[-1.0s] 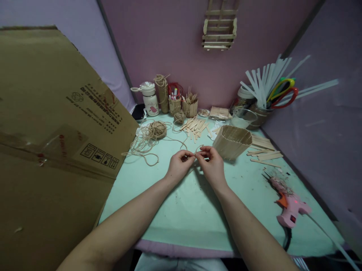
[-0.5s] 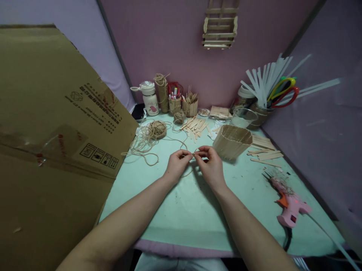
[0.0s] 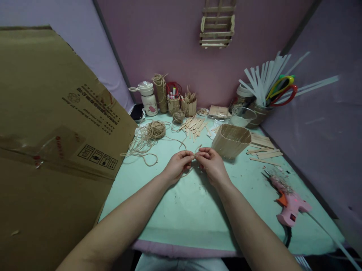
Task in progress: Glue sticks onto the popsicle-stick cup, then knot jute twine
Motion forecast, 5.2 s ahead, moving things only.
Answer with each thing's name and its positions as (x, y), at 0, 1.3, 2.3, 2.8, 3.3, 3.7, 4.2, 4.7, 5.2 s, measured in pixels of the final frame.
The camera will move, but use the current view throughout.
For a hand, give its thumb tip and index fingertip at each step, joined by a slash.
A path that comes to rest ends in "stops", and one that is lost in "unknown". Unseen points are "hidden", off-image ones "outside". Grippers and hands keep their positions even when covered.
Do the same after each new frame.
left hand: (197, 157)/(194, 157) (191, 154)/(188, 157) (192, 159)/(191, 161) (194, 155)/(191, 157) (190, 156)/(192, 157) (193, 155)/(191, 160) (195, 159)/(196, 160) (193, 156)/(195, 157) (190, 155)/(193, 154)
right hand: (195, 154)/(200, 151) (192, 155)/(192, 159) (195, 153)/(193, 158) (196, 152)/(195, 153) (193, 153)/(193, 157) (193, 150)/(195, 156) (193, 152)/(195, 154) (200, 148)/(200, 150) (194, 154)/(190, 156)

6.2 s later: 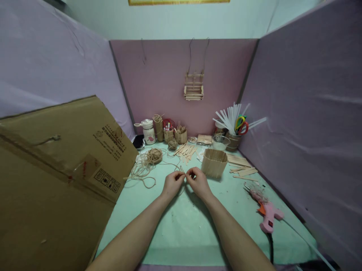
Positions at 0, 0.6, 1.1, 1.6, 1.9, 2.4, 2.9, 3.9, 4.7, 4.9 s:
left hand: (184, 176)/(186, 175) (186, 175)/(187, 176) (186, 175)/(186, 177) (184, 174)/(184, 176) (184, 174)/(183, 175) (187, 174)/(186, 175) (186, 173)/(185, 173) (186, 173)/(184, 174) (188, 177)/(188, 179) (191, 179)/(190, 181)
right hand: (187, 175)/(188, 176) (186, 171)/(188, 174) (186, 172)/(187, 175) (185, 173)/(185, 176) (185, 173)/(184, 175) (185, 173)/(185, 176) (187, 172)/(186, 175) (186, 171)/(186, 175) (190, 172)/(189, 175) (194, 169)/(194, 172)

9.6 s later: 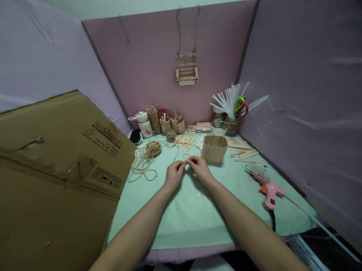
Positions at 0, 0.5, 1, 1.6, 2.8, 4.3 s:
left hand: (184, 165)/(188, 164) (187, 165)/(189, 167) (184, 163)/(185, 165) (187, 162)/(186, 163) (185, 163)/(185, 162) (192, 168)/(192, 170)

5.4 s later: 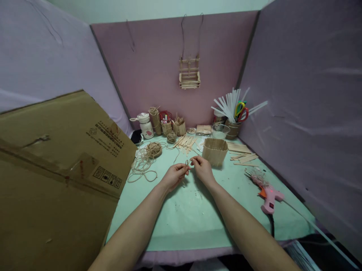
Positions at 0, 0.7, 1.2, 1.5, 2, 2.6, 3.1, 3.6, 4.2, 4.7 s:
left hand: (190, 166)/(191, 169) (183, 164)/(185, 165) (185, 166)/(188, 165) (187, 168)/(190, 167) (188, 167)/(190, 168) (187, 166)/(187, 168) (185, 166)/(186, 167) (187, 167)/(187, 169) (184, 164)/(185, 165) (183, 163)/(183, 165)
right hand: (192, 159)/(190, 163) (188, 164)/(182, 161) (188, 162)/(188, 165) (189, 161)/(189, 163) (187, 161)/(188, 162) (188, 162)/(189, 160) (189, 162)/(187, 161) (188, 163)/(187, 161) (186, 163)/(184, 165) (186, 164)/(186, 166)

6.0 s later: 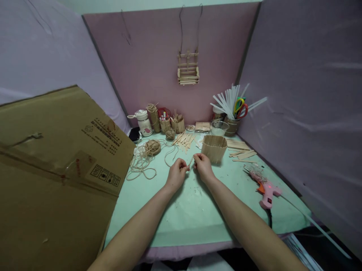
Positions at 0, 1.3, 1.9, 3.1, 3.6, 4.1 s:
jute twine strand: (191, 163) (189, 163) (187, 163) (183, 160) (185, 160) (187, 163)
right hand: (194, 153)/(193, 158) (189, 158)/(191, 160) (190, 158)/(185, 158) (186, 162)/(182, 162) (187, 159)/(187, 162) (187, 159)/(187, 163)

